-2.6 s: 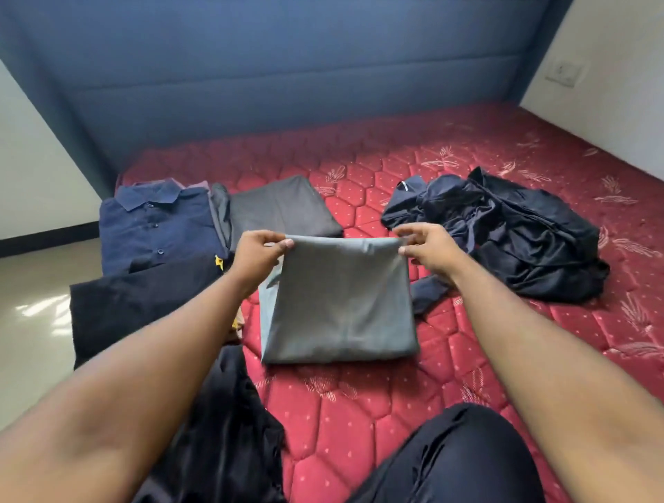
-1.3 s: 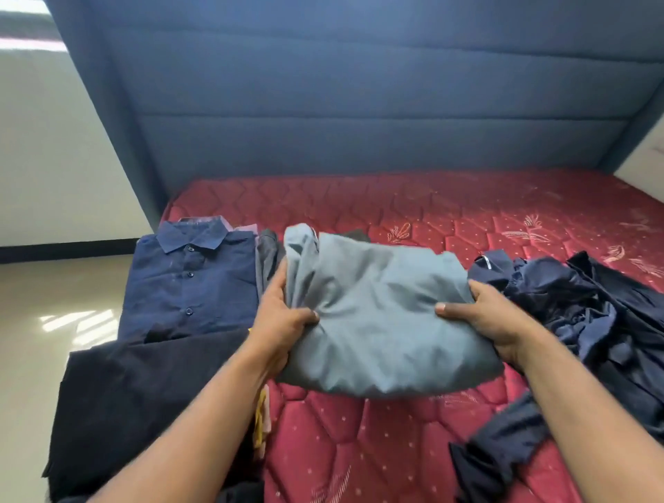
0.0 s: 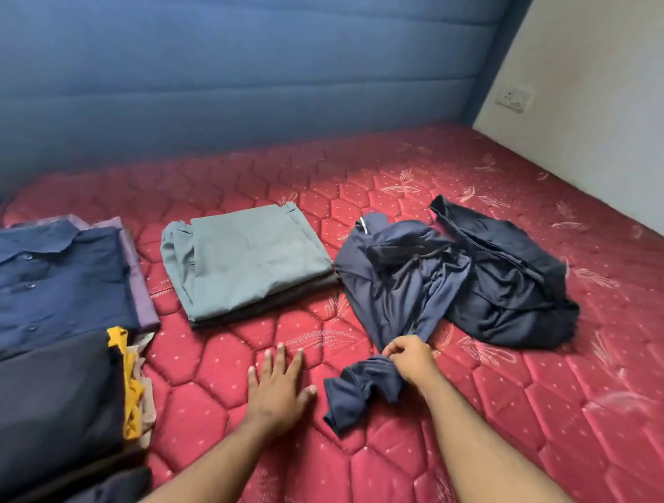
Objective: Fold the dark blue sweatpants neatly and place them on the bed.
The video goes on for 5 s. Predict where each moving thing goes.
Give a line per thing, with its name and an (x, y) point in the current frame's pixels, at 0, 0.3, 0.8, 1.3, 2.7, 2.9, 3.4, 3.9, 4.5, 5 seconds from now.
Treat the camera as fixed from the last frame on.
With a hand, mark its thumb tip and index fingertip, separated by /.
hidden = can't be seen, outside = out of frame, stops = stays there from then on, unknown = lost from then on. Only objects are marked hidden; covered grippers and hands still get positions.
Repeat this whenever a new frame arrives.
dark blue sweatpants: (396, 285) (344, 470) outside outside outside outside outside outside outside outside
left hand: (312, 383)/(299, 348) (294, 472)/(297, 423) outside outside unknown
right hand: (401, 361)/(386, 360) outside outside/(320, 451) outside outside/(653, 115) (422, 489)/(393, 489) outside/(386, 485) outside outside outside

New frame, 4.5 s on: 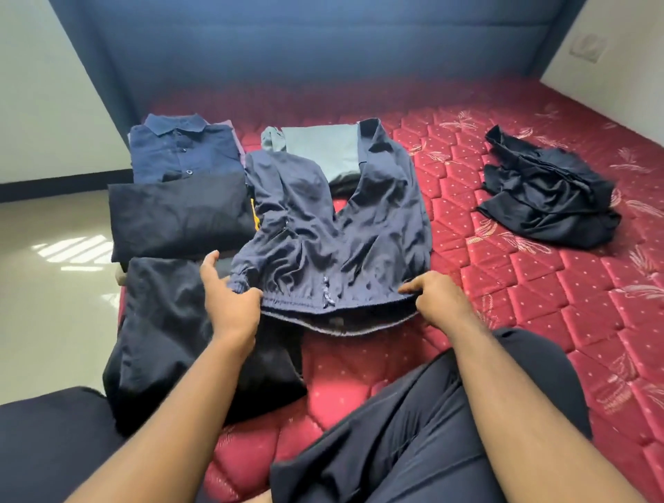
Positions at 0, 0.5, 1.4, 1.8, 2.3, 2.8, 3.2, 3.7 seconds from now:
dark blue sweatpants: (334, 244) (325, 234) (349, 236) (409, 12) hidden hidden hidden (342, 268)
left hand: (257, 294)/(221, 252) (328, 302)/(312, 273) (353, 213)/(366, 173) outside unknown
right hand: (429, 298)/(400, 288) (336, 286)/(339, 265) (355, 210)/(358, 167) outside unknown

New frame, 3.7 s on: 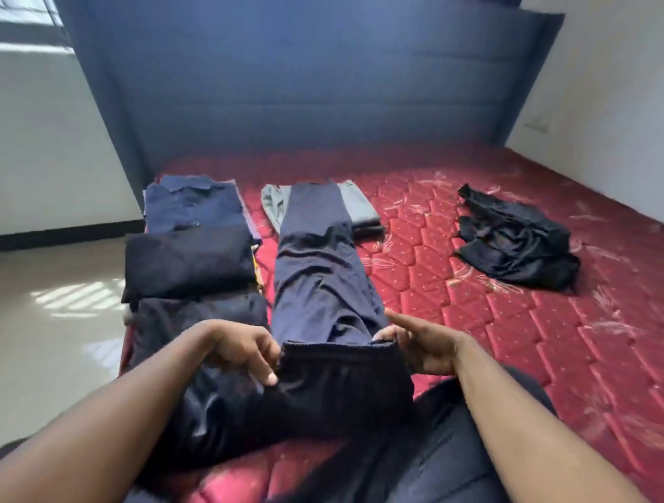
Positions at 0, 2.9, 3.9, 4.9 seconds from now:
dark blue sweatpants: (330, 306) (357, 223) (336, 311) (220, 384)
left hand: (274, 391)/(265, 386) (293, 171)/(288, 181) (310, 254)/(294, 267) (150, 345)/(110, 318)
right hand: (374, 324)/(373, 349) (430, 221)/(440, 210) (371, 279)/(388, 274) (244, 359)/(248, 332)

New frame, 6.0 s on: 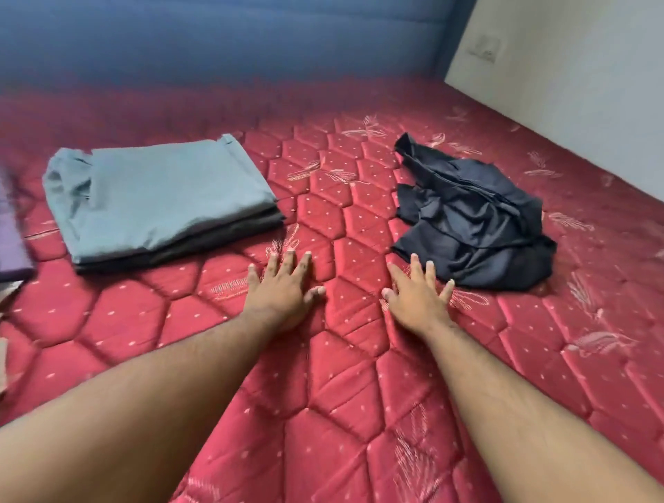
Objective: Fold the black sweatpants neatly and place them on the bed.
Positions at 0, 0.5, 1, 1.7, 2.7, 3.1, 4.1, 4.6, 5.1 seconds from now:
black trousers: (475, 220) (431, 222) (319, 345) (249, 474) (279, 448) outside hidden hidden hidden
left hand: (324, 286)/(308, 251) (294, 260)/(304, 258) (194, 449)/(186, 453) (152, 471)/(154, 379) (251, 320)/(245, 315) (115, 490)/(111, 476) unknown
right hand: (385, 291)/(392, 261) (298, 327)/(302, 324) (318, 393)/(333, 350) (267, 454)/(276, 419) (304, 304)/(300, 297) (288, 302)/(277, 294) outside unknown

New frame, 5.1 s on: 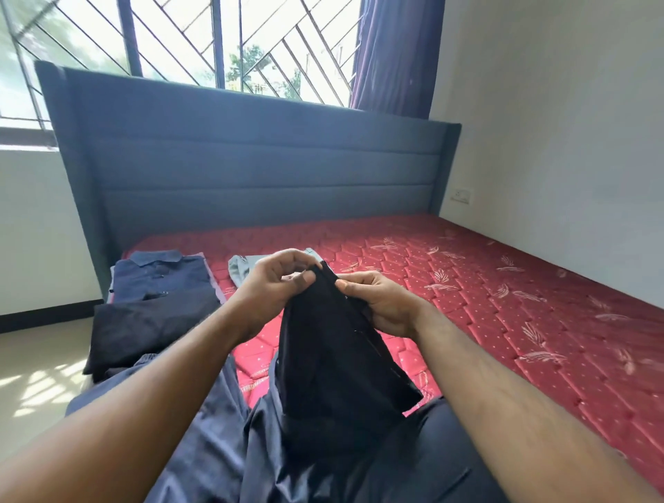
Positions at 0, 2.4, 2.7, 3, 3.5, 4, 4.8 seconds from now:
black trousers: (332, 373) outside (318, 255) (315, 345) (311, 330) (322, 298) (347, 126)
right hand: (333, 287)/(319, 290) outside (393, 201)/(400, 242) (362, 333)/(371, 343) (327, 289)/(334, 296) (353, 253)/(353, 243) (395, 97)/(405, 87)

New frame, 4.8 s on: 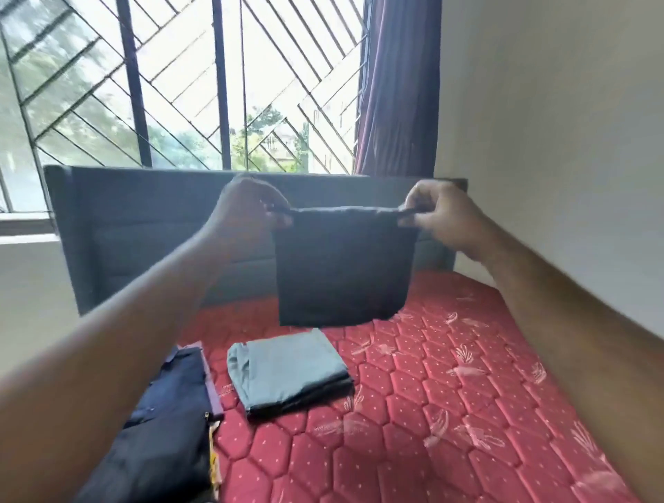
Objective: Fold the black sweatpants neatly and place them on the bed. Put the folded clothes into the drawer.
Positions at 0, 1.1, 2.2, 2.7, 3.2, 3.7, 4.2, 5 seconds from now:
black trousers: (342, 264) (340, 468) (278, 370) (222, 349) (222, 349) (222, 349) hidden hidden
left hand: (290, 224)/(289, 214) (293, 446)/(265, 456) (258, 391)/(226, 389) (107, 389)/(110, 357) outside outside unknown
right hand: (396, 225)/(407, 217) (381, 452)/(409, 444) (297, 387)/(306, 369) (139, 375)/(149, 359) outside outside unknown

